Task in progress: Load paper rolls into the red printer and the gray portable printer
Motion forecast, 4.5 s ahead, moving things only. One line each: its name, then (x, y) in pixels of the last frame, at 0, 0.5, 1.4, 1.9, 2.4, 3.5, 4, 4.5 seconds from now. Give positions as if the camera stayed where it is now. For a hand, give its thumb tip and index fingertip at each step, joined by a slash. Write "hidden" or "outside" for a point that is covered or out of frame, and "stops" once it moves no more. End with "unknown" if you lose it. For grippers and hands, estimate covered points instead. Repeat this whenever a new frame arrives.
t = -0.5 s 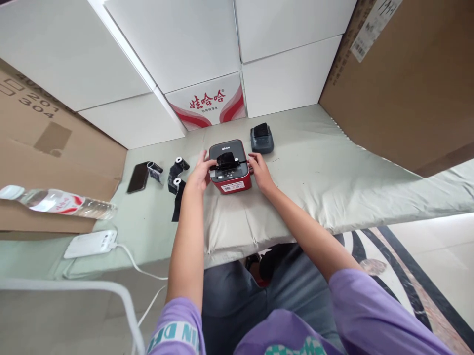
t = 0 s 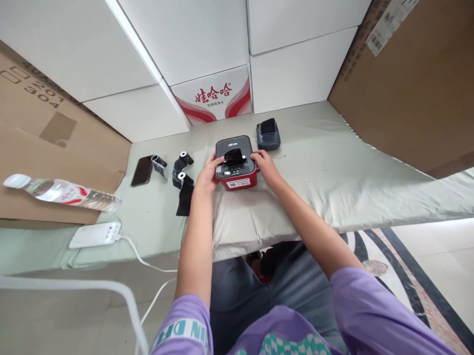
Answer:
red printer: (236, 164) (236, 162) (221, 146) (211, 138) stops
gray portable printer: (268, 136) (268, 136) (268, 136) (268, 136) (268, 136) (253, 147) stops
left hand: (226, 158)/(225, 148) (216, 155)/(225, 156) (198, 157)/(209, 145) (194, 138)/(200, 135) (201, 147)/(203, 146) (239, 161)/(244, 144) stops
right hand: (250, 153)/(252, 155) (243, 171)/(248, 152) (225, 171)/(238, 138) (209, 149)/(224, 129) (258, 138)/(278, 119) (243, 160)/(263, 136) stops

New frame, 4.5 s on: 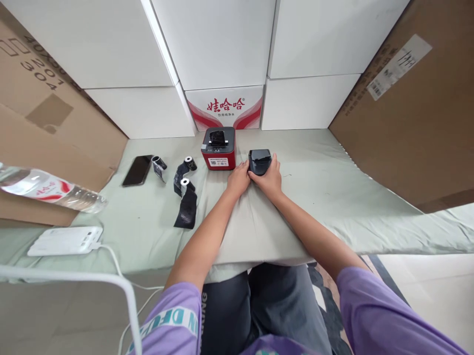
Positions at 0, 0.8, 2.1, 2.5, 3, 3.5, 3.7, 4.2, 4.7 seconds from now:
gray portable printer: (260, 162) (255, 164) (253, 162) (253, 162) (254, 162) (254, 162) (254, 163) (250, 164) (253, 160)
thin white roll with dark paper tail: hidden (255, 162) (255, 161) (255, 162) (256, 162) (255, 161) (256, 159) (258, 153) (184, 121)
left hand: (247, 173)/(250, 159) (244, 164)/(241, 145) (255, 156)/(260, 158) (247, 163)/(253, 160) (251, 163)/(253, 162) (251, 162)/(254, 160) (250, 160)/(254, 157) (252, 154)/(259, 149) (184, 128)/(183, 107)
right hand: (250, 173)/(274, 153) (244, 176)/(270, 151) (242, 179)/(266, 151) (242, 180)/(266, 151) (241, 179)/(266, 150) (242, 179)/(266, 151) (242, 179)/(266, 151) (244, 174)/(266, 150) (244, 179)/(265, 152)

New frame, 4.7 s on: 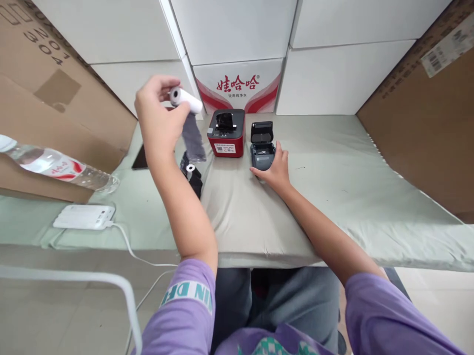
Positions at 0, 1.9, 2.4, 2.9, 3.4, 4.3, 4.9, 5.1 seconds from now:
thin white roll with dark paper tail: (187, 102) (182, 153) stops
paper roll with long black tail: (193, 174) (191, 176) (193, 174) (247, 138) (259, 157) (251, 155) (252, 151) (251, 148)
left hand: (186, 110)/(185, 84) (196, 165)/(192, 160) (195, 173)/(196, 168) (246, 146)/(243, 135) (263, 165)/(257, 151) unknown
right hand: (252, 169)/(276, 140) (251, 169)/(272, 142) (250, 170)/(271, 143) (256, 163)/(270, 141) (256, 162)/(259, 148) (259, 164)/(254, 156) (255, 163)/(258, 163) (254, 164)/(255, 160)

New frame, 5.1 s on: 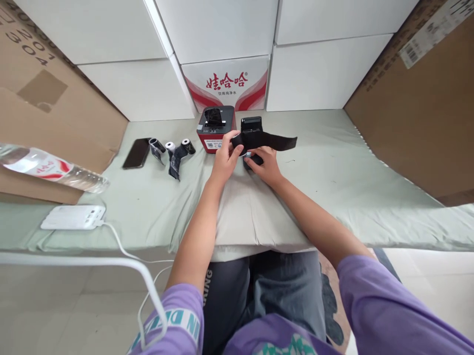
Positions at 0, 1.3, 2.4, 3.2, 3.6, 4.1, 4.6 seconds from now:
left hand: (242, 148)/(240, 132) (237, 143)/(239, 129) (229, 140)/(232, 138) (254, 158)/(233, 126) (250, 155)/(231, 126) (241, 146)/(232, 127) (229, 138)/(236, 128)
right hand: (244, 158)/(245, 154) (246, 158)/(249, 155) (247, 158)/(248, 156) (251, 157)/(256, 154) (250, 158)/(252, 148) (253, 155)/(254, 148) (258, 148)/(261, 143)

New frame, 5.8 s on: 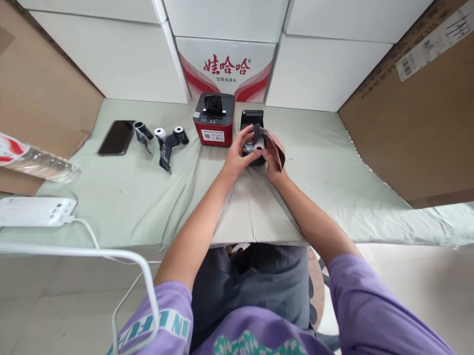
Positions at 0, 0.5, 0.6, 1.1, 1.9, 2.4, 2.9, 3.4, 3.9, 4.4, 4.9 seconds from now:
gray portable printer: (253, 133) (253, 133) (253, 133) (253, 133) (254, 146) (253, 145) (253, 144) (254, 144) (254, 144) (254, 140) (254, 148)
paper roll with long black tail: (258, 141) (231, 126) (227, 126) (253, 136) (258, 130) (257, 132) (254, 134) (255, 140) (254, 142) (256, 145) hidden
left hand: (261, 154)/(254, 125) (242, 135)/(219, 115) (238, 133)/(213, 114) (251, 146)/(246, 130) (245, 148)/(247, 124) (246, 150)/(246, 130) (246, 150)/(247, 132) (247, 149)/(250, 133) (250, 150)/(258, 134) (258, 155)/(263, 147) (246, 135)/(242, 126)
right hand: (262, 150)/(257, 131) (256, 144)/(257, 143) (259, 144)/(264, 149) (250, 146)/(254, 147) (263, 139)/(260, 134) (263, 139)/(263, 131) (258, 142)/(259, 139) (286, 132)/(267, 144) (282, 133)/(268, 131) (278, 127)/(269, 123) (274, 126)/(263, 120)

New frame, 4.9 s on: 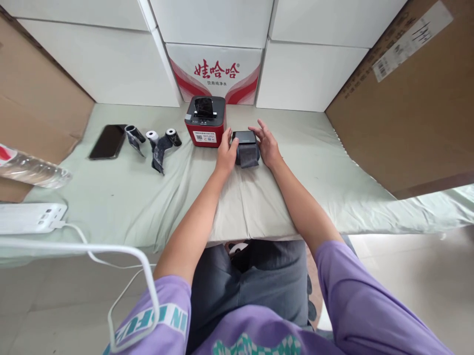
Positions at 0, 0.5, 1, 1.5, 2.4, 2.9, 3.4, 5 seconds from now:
paper roll with long black tail: hidden hidden hidden hidden hidden (247, 143) (247, 143) (172, 155)
left hand: (237, 135)/(234, 127) (237, 142)/(236, 132) (235, 144)/(236, 132) (231, 153)/(236, 138) (230, 158)/(236, 149) (228, 151)/(233, 139) (230, 151)/(234, 138) (234, 149)/(235, 139)
right hand: (264, 126)/(253, 120) (250, 137)/(248, 124) (249, 136)/(250, 124) (259, 132)/(256, 127) (258, 129)/(261, 122) (257, 135)/(258, 130) (257, 133)/(252, 132) (174, 154)/(174, 148)

